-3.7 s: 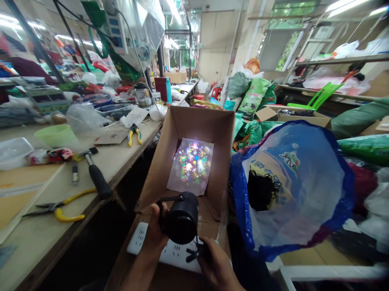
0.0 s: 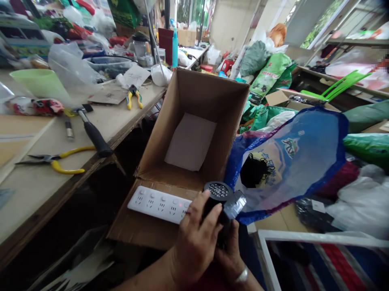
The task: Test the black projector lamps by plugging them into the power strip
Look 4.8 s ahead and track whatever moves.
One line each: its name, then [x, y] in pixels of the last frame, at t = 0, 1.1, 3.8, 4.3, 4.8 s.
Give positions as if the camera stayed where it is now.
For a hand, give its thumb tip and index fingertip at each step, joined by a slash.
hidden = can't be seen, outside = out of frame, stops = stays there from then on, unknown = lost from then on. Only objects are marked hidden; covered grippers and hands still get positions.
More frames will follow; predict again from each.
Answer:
black projector lamp with cord: [218, 210] [201, 210] [239, 183] [244, 183] [254, 182]
left hand: [224, 228]/[218, 201] [186, 189]/[189, 183] unknown
right hand: [216, 230]/[211, 214] [219, 197]/[204, 205] [245, 174]/[246, 173] unknown

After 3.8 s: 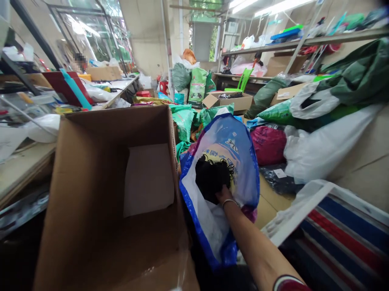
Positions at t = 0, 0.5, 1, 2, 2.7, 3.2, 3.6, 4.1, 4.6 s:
black projector lamp with cord: [217, 191] [218, 193] [220, 199] [195, 289] [147, 274] [114, 261] [111, 242] [121, 251] [126, 235]

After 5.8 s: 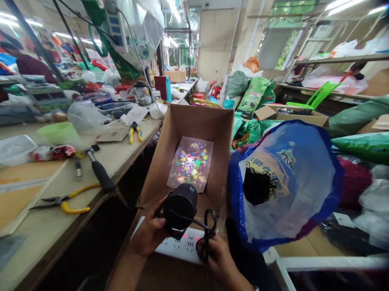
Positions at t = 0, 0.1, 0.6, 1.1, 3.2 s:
black projector lamp with cord: [181, 208] [185, 209] [200, 216] [209, 227] hidden
left hand: [167, 219]/[170, 198] [172, 221]/[173, 200] [197, 248]/[196, 213] [213, 263]/[197, 219] [204, 235]/[202, 217]
right hand: [200, 245]/[200, 253] [201, 241]/[204, 251] [216, 234]/[219, 212] [229, 244]/[221, 220] unknown

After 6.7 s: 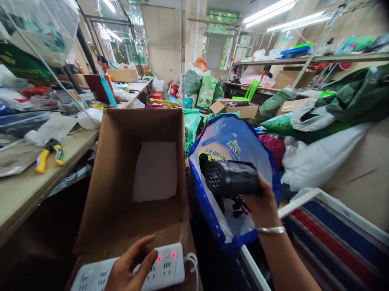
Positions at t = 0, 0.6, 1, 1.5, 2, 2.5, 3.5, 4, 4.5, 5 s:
black projector lamp with cord: [233, 179] [170, 238] [172, 234] [172, 229] [171, 224] [178, 232] [171, 219] [174, 223] [164, 240] [181, 244]
large blue-rimmed woven bag: [232, 174] [232, 174] [232, 174] [230, 187] [227, 179] [227, 179] [227, 179] [227, 179] [228, 182] [228, 186]
left hand: [156, 249]/[156, 239] [179, 242]/[186, 221] [183, 242]/[187, 229] [177, 233]/[179, 221] [180, 232]/[184, 215] [182, 242]/[190, 223] [176, 217]/[178, 199] [180, 226]/[188, 210] [167, 232]/[171, 216] [172, 231]/[162, 216]
right hand: [250, 174]/[244, 174] [190, 262]/[184, 228] [207, 215]/[206, 203] [247, 176]/[243, 179] [221, 206]/[217, 207] [225, 201]/[221, 201] [207, 208]/[209, 208] [215, 208]/[215, 213] unknown

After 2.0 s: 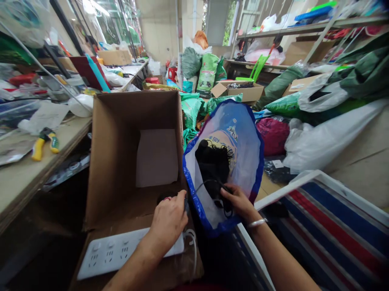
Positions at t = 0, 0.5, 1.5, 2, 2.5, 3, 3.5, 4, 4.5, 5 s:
black projector lamp with cord: [173, 205] [179, 212] [172, 201] [175, 204] [166, 218] [182, 221] [196, 235] [185, 248] [134, 241] [147, 212]
large blue-rimmed woven bag: [222, 163] [222, 163] [222, 163] [222, 163] [222, 166] [223, 171] stops
left hand: [180, 212]/[185, 197] [182, 220]/[190, 204] [175, 199]/[177, 182] [180, 207]/[187, 192] [168, 212]/[172, 198] [172, 211]/[163, 198] [180, 239]/[178, 219] [154, 273]/[173, 228] [98, 272]/[103, 230] [128, 232]/[127, 213]
right hand: [220, 189]/[217, 190] [224, 183]/[221, 184] [207, 190]/[209, 190] [214, 190]/[214, 194] unknown

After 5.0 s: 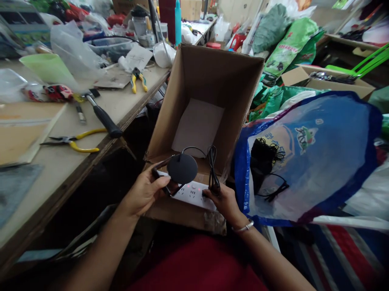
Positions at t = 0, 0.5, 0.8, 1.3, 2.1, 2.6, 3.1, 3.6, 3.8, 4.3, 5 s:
black projector lamp with cord: [182, 169] [184, 161] [188, 163] [191, 165] [195, 165] [197, 168] [200, 184] [206, 189] [210, 192] [212, 197] [208, 199]
left hand: [172, 176]/[171, 163] [177, 173]/[172, 154] [180, 174]/[175, 155] [180, 176]/[175, 154] [189, 180]/[188, 162] [188, 190]/[188, 172] [195, 205]/[176, 170] [180, 192]/[189, 182] [194, 204]/[207, 196] [196, 210]/[212, 201] [187, 212]/[204, 192]
right hand: [205, 190]/[208, 193] [202, 199]/[202, 202] [202, 200]/[198, 197] [203, 199]/[198, 195] [200, 194]/[200, 197] [209, 192]/[215, 175] [200, 203]/[209, 177] [213, 213]/[215, 178] [224, 208]/[212, 182] [228, 216]/[218, 183] [231, 214]/[221, 172]

